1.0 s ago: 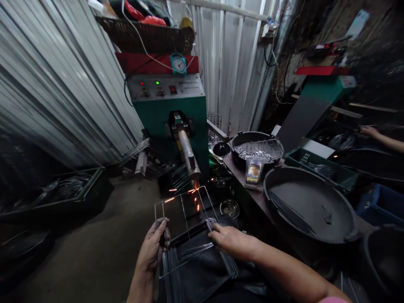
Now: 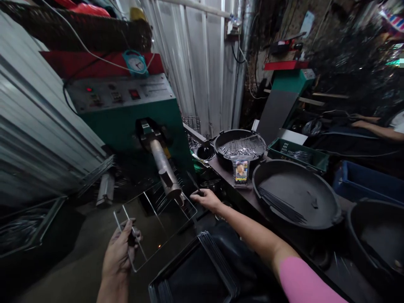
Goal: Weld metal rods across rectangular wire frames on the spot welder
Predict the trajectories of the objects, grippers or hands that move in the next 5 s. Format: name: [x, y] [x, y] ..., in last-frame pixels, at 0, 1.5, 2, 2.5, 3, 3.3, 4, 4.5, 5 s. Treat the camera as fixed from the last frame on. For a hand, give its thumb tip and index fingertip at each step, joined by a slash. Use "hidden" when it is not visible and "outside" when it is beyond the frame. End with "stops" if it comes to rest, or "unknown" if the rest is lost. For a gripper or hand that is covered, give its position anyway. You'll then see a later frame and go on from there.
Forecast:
rectangular wire frame: [155, 224] [162, 222] [171, 230] hidden hidden hidden hidden hidden hidden
rectangular wire frame: hidden hidden hidden hidden hidden hidden hidden [196, 298] [203, 239]
bundle of thin metal rods: [194, 189] [218, 211] [229, 230] [230, 228] [232, 217] [235, 221] [225, 225] [221, 261] outside
left hand: [135, 221]/[133, 222] [143, 217]/[143, 217] [152, 223]/[154, 222] [153, 230]/[151, 230] [161, 278]/[159, 275] [164, 281]/[161, 276] [158, 286]/[160, 280] [153, 282]/[156, 286] [164, 225]/[168, 228]
right hand: [190, 196]/[191, 198] [213, 207]/[212, 207] [224, 222]/[222, 223] [226, 224]/[226, 224] [230, 215]/[228, 214] [232, 217]/[229, 216] [228, 235]/[224, 230] [222, 276]/[211, 257] outside/[186, 278]

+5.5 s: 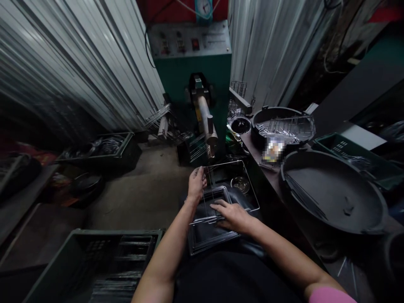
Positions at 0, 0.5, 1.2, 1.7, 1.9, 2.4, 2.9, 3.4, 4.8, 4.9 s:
rectangular wire frame: [230, 187] [233, 186] [235, 179] [232, 174] [231, 172] [223, 149] [222, 141] [222, 141] [206, 184] [206, 184]
bundle of thin metal rods: [207, 220] [210, 213] [208, 205] [210, 205] [209, 198] [221, 163] [221, 154] [239, 158] [249, 181] [249, 184]
left hand: [204, 168]/[204, 172] [215, 180]/[211, 172] [217, 171]/[212, 166] unknown
right hand: [219, 225]/[209, 205] [220, 219]/[213, 201] [220, 210]/[213, 194] [220, 211]/[213, 194] [218, 205]/[212, 187] [225, 167]/[226, 167] [224, 154]/[226, 155] [236, 161]/[238, 158] [248, 182]/[245, 179] [245, 187]/[244, 181]

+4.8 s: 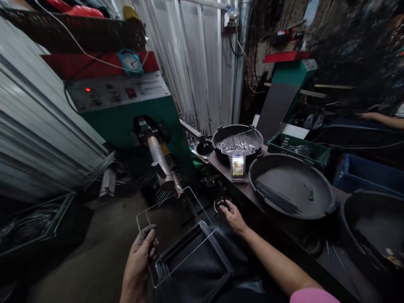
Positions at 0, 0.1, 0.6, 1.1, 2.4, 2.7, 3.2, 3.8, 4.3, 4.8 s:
rectangular wire frame: [175, 233] [175, 233] [180, 239] [180, 238] [186, 227] [185, 224] [185, 225] [178, 205] [172, 195] [169, 184]
bundle of thin metal rods: [222, 206] [223, 209] [219, 212] [180, 284] [183, 264] [183, 263] [186, 260] [185, 234] [187, 199] [188, 188]
left hand: [156, 231]/[155, 228] [156, 231]/[155, 227] [158, 237]/[158, 233] [159, 238]/[161, 233] [166, 228]/[167, 225] [169, 229]/[168, 226] [170, 234]/[170, 229] [163, 213]/[163, 212] [158, 195]/[157, 196] [153, 186]/[152, 188]
right hand: [221, 208]/[218, 205] [221, 214]/[218, 208] [219, 217]/[212, 209] [204, 275]/[185, 253] [201, 260]/[190, 245] [201, 260]/[192, 245] [202, 256]/[192, 244] [198, 234]/[192, 218] [197, 201]/[197, 199] [190, 190]/[190, 188]

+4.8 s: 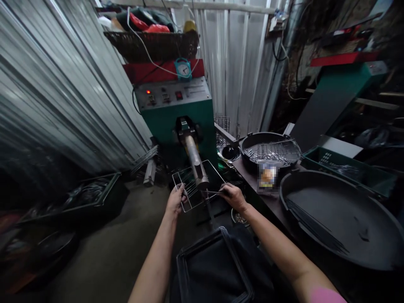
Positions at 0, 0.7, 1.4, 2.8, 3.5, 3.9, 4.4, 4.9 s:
rectangular wire frame: [199, 184] [197, 187] [191, 235] [195, 243] [195, 244] [195, 244] [192, 224] [191, 200]
bundle of thin metal rods: [217, 193] [232, 192] [255, 219] [208, 273] [208, 269] [209, 267] [228, 223] [213, 190]
left hand: [185, 184]/[184, 185] [184, 186]/[182, 188] [176, 232]/[175, 229] [173, 242]/[175, 240] [174, 242]/[176, 240] [174, 242]/[176, 239] [175, 222]/[176, 220] [175, 198]/[175, 198]
right hand: [218, 194]/[219, 193] [231, 199]/[233, 193] [251, 213]/[248, 212] [228, 273]/[215, 254] [228, 273]/[217, 256] [227, 270]/[216, 255] [225, 230]/[224, 215] [208, 194]/[211, 196]

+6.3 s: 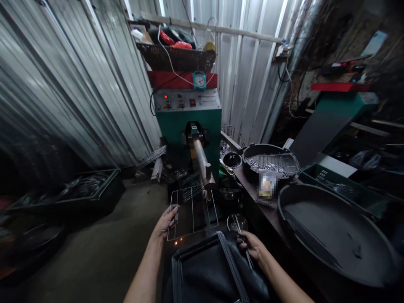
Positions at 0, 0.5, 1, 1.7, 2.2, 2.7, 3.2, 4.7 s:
rectangular wire frame: [193, 211] [194, 224] hidden hidden hidden hidden hidden hidden
bundle of thin metal rods: [244, 241] [242, 239] [244, 244] [250, 255] [249, 241] [241, 242] [241, 240] [201, 299]
left hand: [178, 208]/[179, 209] [180, 216]/[182, 215] [189, 227]/[186, 222] [203, 256]/[208, 247] [199, 260]/[206, 247] [191, 257]/[187, 246] [180, 265]/[179, 260] [203, 217]/[204, 220]
right hand: [238, 232]/[237, 230] [238, 235]/[237, 234] [241, 234]/[240, 236] [247, 246]/[245, 247] [248, 237]/[245, 236] [239, 244]/[237, 245] [239, 244]/[237, 246] [224, 301]/[210, 271]

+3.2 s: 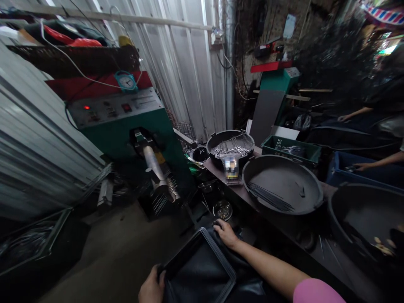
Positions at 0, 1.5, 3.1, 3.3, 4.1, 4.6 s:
rectangular wire frame: hidden [199, 225] [201, 210] [200, 210] [184, 194] [177, 181]
bundle of thin metal rods: [215, 222] [179, 289] [175, 267] [174, 269] [183, 210] [181, 193]
left hand: [161, 271]/[162, 266] [164, 218]/[168, 220] [178, 212]/[176, 208] [177, 212]/[176, 208] [168, 198]/[168, 200] [162, 186]/[160, 190]
right hand: [214, 226]/[213, 228] [200, 279]/[184, 262] [195, 259]/[183, 243] [194, 259]/[182, 243] [195, 210]/[194, 208] [185, 193]/[186, 192]

